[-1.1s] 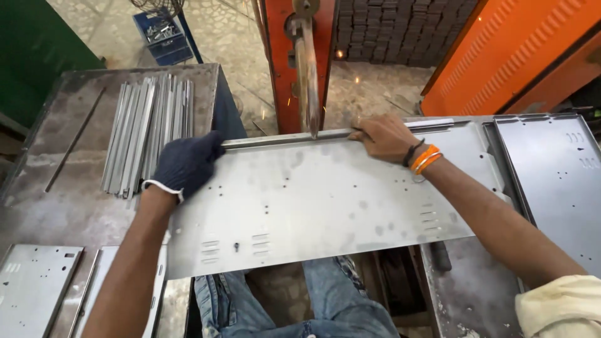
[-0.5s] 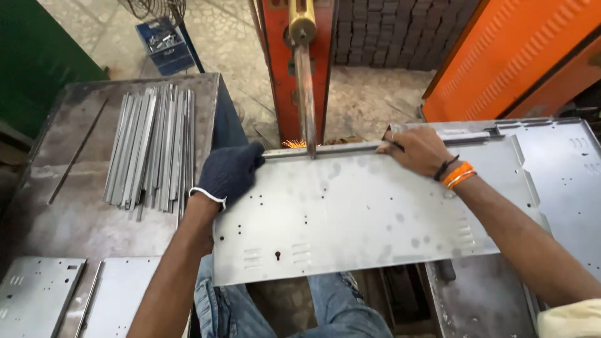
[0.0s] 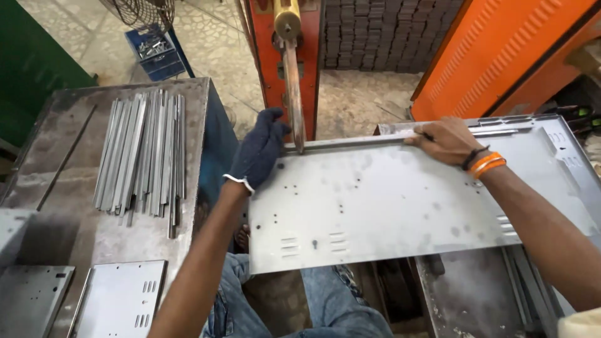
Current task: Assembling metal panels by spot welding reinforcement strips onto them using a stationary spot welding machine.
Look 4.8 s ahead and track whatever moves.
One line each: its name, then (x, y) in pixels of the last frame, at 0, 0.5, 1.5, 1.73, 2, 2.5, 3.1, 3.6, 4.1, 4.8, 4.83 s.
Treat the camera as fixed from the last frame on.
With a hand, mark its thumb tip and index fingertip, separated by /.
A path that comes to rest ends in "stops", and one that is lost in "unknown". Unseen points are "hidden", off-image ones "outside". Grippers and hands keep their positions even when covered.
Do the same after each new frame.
perforated metal panel: (408, 199) (419, 193) (273, 215) (254, 213) (243, 222) (242, 238) (185, 246) (169, 256) (173, 261) (280, 329) (281, 329)
metal reinforcement strip: (394, 138) (410, 130) (277, 147) (272, 145) (213, 156) (204, 169) (176, 170) (168, 178) (170, 188) (264, 273) (265, 273)
long thin metal spacer bar: (399, 143) (415, 136) (281, 151) (279, 149) (285, 153) (279, 160) (232, 163) (219, 170) (218, 177) (301, 264) (302, 264)
left hand: (280, 124)/(279, 111) (276, 117)/(289, 106) (187, 160)/(177, 145) (272, 159)/(268, 142) (279, 155)/(271, 154) (273, 164)/(268, 161) (222, 169)/(221, 162) (208, 176)/(205, 167) (211, 183)/(206, 179) (300, 269)/(292, 267) (300, 270)/(292, 265)
right hand: (407, 140)/(424, 140) (424, 139)/(437, 143) (347, 143)/(358, 145) (334, 145)/(348, 147) (327, 150)/(337, 152) (324, 155)/(334, 156) (330, 151)/(330, 150) (320, 151)/(332, 155) (320, 151)/(331, 155) (382, 244)/(382, 239) (377, 247)/(376, 237)

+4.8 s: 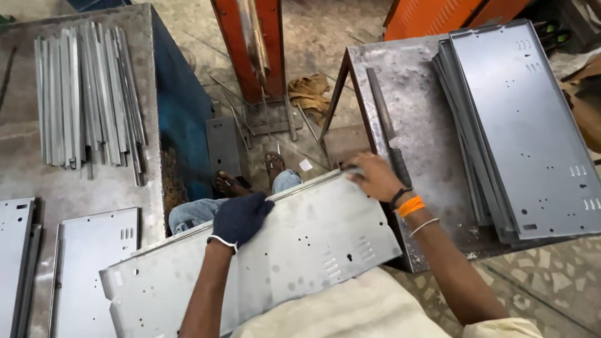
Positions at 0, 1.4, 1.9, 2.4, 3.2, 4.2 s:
perforated metal panel: (258, 263) outside (95, 238) stops
metal reinforcement strip: (235, 214) (54, 318) outside hidden hidden hidden
long thin metal spacer bar: (272, 201) (239, 171) (147, 213) (309, 163) (476, 100) (378, 20)
perforated metal panel: (524, 130) (524, 130) (524, 130) (524, 130) (556, 134) (363, 96)
left hand: (270, 206)/(262, 203) (75, 249)/(79, 250) (76, 255)/(74, 238) (328, 187)/(334, 185) (375, 185)/(378, 184) (288, 149)/(283, 130)
right hand: (346, 177)/(345, 167) (309, 181)/(314, 179) (234, 209)/(244, 206) (347, 186)/(360, 183) (487, 134)/(498, 130) (374, 106)/(372, 94)

